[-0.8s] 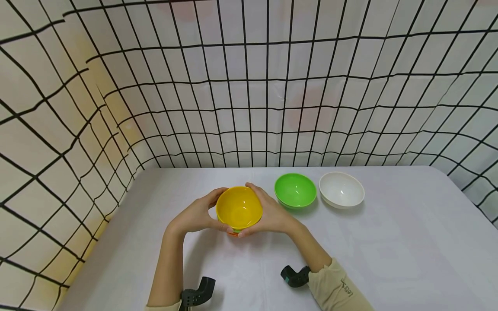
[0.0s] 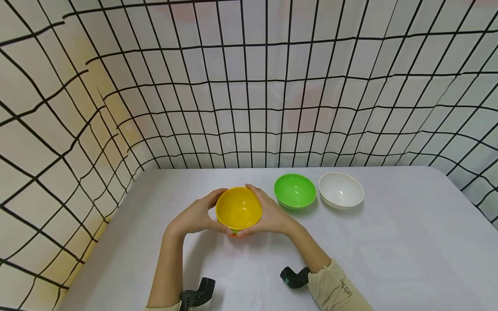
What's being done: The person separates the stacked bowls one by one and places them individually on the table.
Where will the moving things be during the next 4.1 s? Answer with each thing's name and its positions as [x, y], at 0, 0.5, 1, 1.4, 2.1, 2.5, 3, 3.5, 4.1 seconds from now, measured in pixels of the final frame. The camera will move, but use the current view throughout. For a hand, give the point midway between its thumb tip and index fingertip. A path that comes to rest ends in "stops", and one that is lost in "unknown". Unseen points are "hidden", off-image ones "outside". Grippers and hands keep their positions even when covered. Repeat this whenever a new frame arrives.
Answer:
yellow bowl: [239, 208] [239, 208] [239, 208] [239, 208] [239, 208] [239, 207] [239, 206] [246, 201] [263, 189]

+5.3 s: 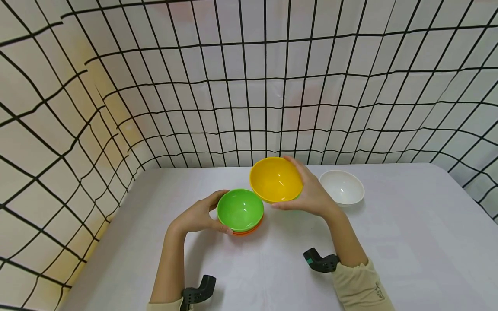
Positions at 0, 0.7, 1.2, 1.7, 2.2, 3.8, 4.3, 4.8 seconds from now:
yellow bowl: [276, 180] [300, 171] [361, 162] [396, 164] [396, 164] hidden hidden [393, 191]
right hand: [281, 179] [306, 170] [365, 161] [399, 162] [401, 163] unknown

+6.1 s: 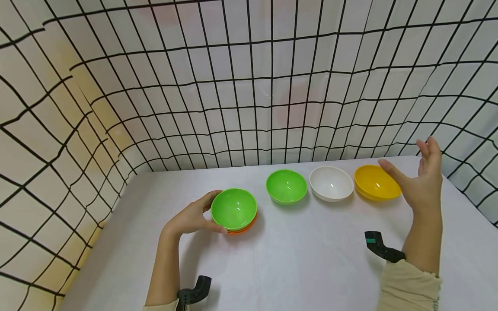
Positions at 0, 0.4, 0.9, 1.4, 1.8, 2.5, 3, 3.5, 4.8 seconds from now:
right hand: [409, 150] [409, 147] [402, 146] [375, 144] [347, 147] [320, 156] [285, 167] [248, 185] [239, 203]

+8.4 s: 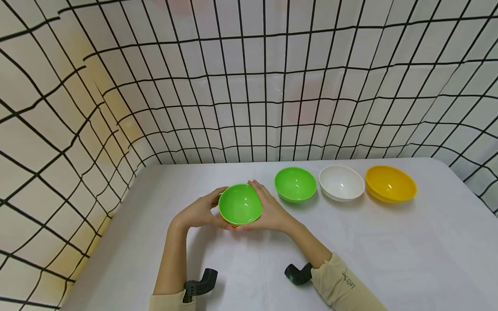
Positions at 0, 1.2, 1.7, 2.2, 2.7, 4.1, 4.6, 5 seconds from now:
green bowl: [240, 204] [241, 204] [241, 204] [248, 195] [262, 182] [299, 169] [300, 173] [299, 179]
right hand: [248, 203] [247, 202] [248, 201] [253, 192] [267, 181] [305, 168] [304, 171] [304, 179]

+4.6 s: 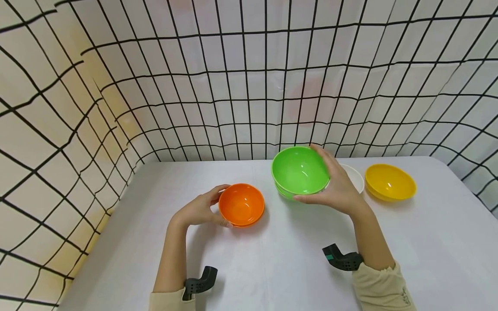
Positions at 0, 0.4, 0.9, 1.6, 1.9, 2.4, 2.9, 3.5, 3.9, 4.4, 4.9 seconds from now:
green bowl: [300, 171] [299, 177] [301, 201] [301, 218] [300, 222] [302, 224] stops
right hand: [305, 170] [304, 177] [306, 200] [306, 216] [306, 220] [307, 221] stops

